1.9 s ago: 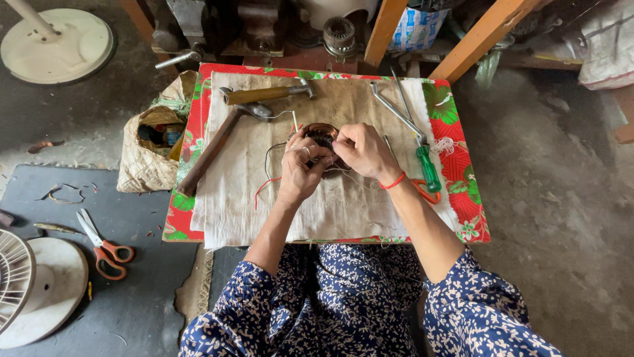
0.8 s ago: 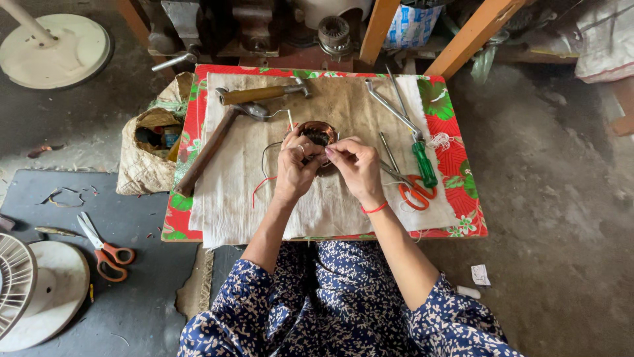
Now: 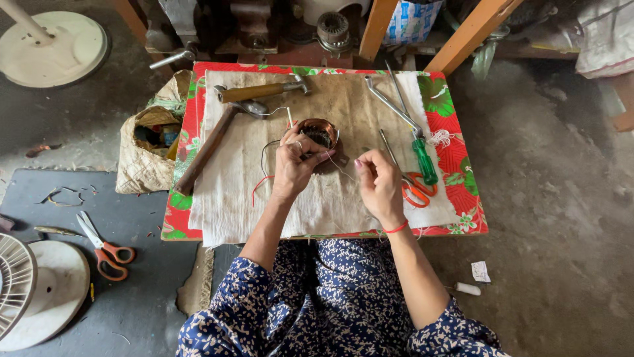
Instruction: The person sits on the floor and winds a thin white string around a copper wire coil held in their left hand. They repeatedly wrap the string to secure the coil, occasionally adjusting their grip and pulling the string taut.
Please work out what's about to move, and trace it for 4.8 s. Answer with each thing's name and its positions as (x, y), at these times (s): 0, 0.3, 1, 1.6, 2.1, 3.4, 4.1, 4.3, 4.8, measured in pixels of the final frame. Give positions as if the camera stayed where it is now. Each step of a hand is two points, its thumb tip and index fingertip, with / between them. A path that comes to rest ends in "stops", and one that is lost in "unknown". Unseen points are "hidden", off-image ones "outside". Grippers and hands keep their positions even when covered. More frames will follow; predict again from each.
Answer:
thin white string: (342, 168) (336, 162) (332, 162) (330, 161) (330, 161) (330, 164) (330, 159) stops
right hand: (360, 161)/(361, 165) (346, 161)/(348, 163) (338, 168)/(339, 166) (342, 172)/(335, 166) (337, 169)/(336, 165) (342, 176)/(338, 174) (342, 172)/(333, 165) (338, 172)/(329, 163) (332, 157)/(337, 138)

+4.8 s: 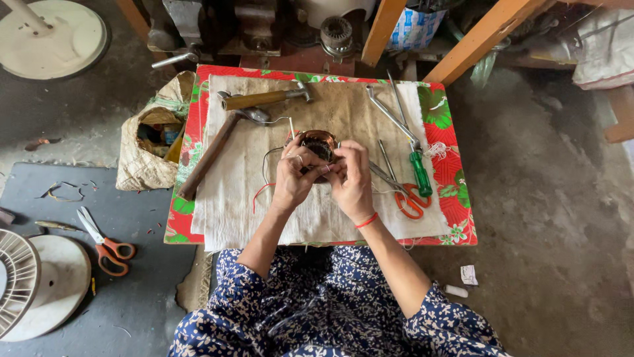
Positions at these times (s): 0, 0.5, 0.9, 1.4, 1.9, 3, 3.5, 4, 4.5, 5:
thin white string: (329, 169) (329, 171) (353, 191) (336, 176) (331, 177) (360, 185) (358, 184) (359, 188) (352, 181) (352, 177)
right hand: (331, 170)/(336, 153) (327, 174)/(321, 155) (326, 175)/(326, 167) (341, 184)/(347, 171) (338, 183)/(341, 179) (329, 169)/(320, 156) (324, 178)/(323, 171) (323, 173)/(323, 172) (338, 157)/(325, 152) (366, 120)/(365, 118)

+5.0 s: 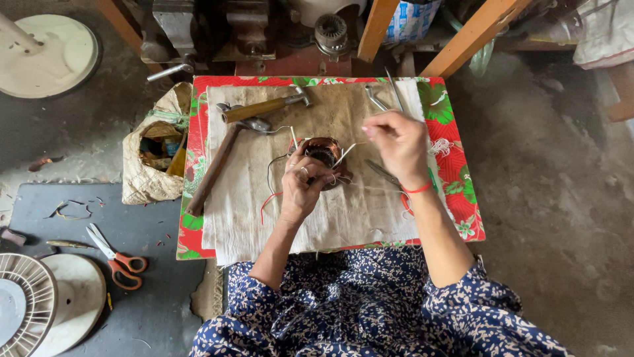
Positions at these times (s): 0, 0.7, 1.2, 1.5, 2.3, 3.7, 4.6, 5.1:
thin white string: (357, 182) (359, 175) (338, 170) (336, 169) (335, 171) (334, 176) (340, 181) (369, 181)
right hand: (368, 126)/(367, 124) (395, 148)/(395, 148) (350, 161)/(352, 158) (348, 166)/(350, 163) (342, 171)/(344, 170) (332, 189)/(338, 163) (341, 196)/(335, 177) (413, 164)/(410, 167)

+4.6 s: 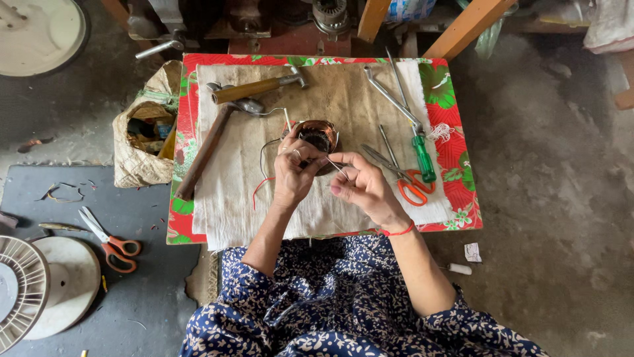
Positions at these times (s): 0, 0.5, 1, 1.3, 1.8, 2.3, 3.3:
thin white string: (337, 168) (366, 168) (434, 181) (361, 166) (361, 163) (366, 153) (347, 163)
right hand: (337, 184)/(332, 164) (412, 151)/(409, 153) unknown

